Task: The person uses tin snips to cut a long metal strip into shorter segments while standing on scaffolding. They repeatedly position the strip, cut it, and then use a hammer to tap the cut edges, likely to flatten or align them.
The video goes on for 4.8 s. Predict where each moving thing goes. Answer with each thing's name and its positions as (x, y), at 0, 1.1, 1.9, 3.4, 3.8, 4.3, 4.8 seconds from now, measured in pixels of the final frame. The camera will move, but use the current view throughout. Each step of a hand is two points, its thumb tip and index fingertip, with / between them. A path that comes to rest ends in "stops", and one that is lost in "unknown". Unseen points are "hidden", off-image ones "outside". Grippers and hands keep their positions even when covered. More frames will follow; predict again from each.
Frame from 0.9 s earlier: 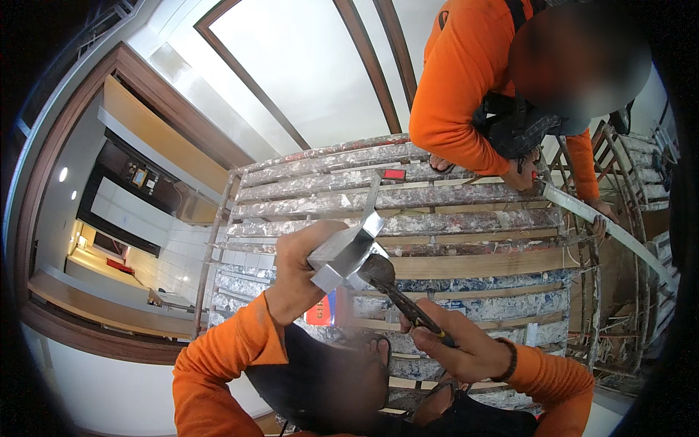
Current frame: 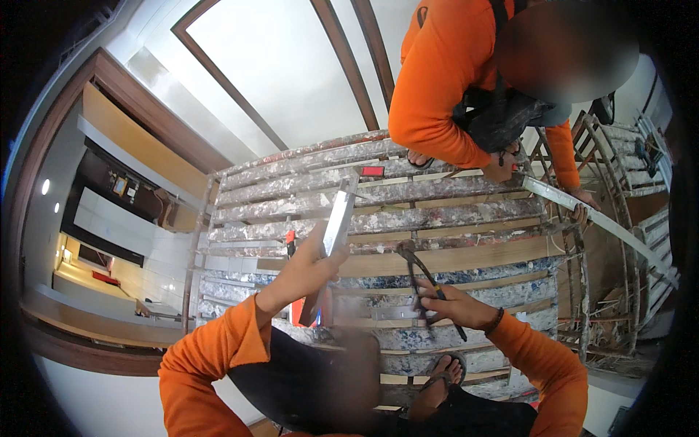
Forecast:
short silver metal channel: (332, 240) (280, 310) (281, 308) (258, 321) (257, 308) (271, 290) (284, 271)
dark metal pincers: (426, 284) (431, 274) (435, 253) (410, 222) (411, 221) (410, 222) (418, 228)
left hand: (348, 251)/(342, 231) (285, 275)/(304, 286) (284, 305)/(298, 282) (247, 301)/(276, 299) (249, 282)/(278, 285) (274, 256)/(299, 266) (296, 240)/(314, 250)
right hand: (422, 302)/(412, 291) (436, 289)/(443, 280) (438, 271)/(446, 247) (419, 233)/(422, 212) (420, 236)/(421, 213) (420, 244)/(419, 220) (317, 303)/(303, 245)

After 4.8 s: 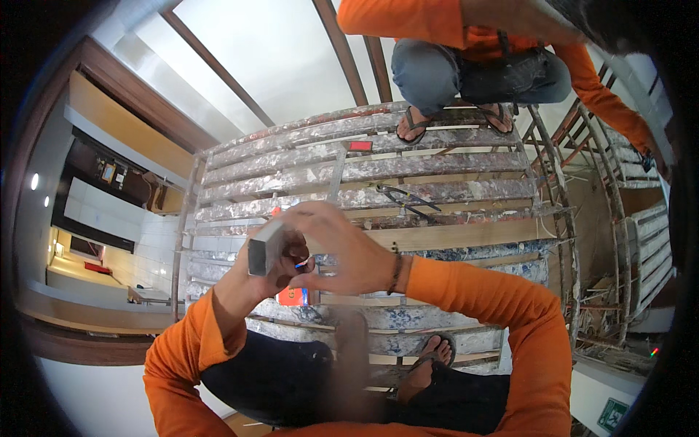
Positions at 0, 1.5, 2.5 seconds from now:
short silver metal channel: (268, 247) (311, 170) hidden
left hand: (280, 215)/(298, 225) (325, 220)/(332, 220) (327, 222)/(332, 219)
right hand: (300, 280)/(285, 219) (417, 332)/(406, 281) (419, 357)/(408, 333)

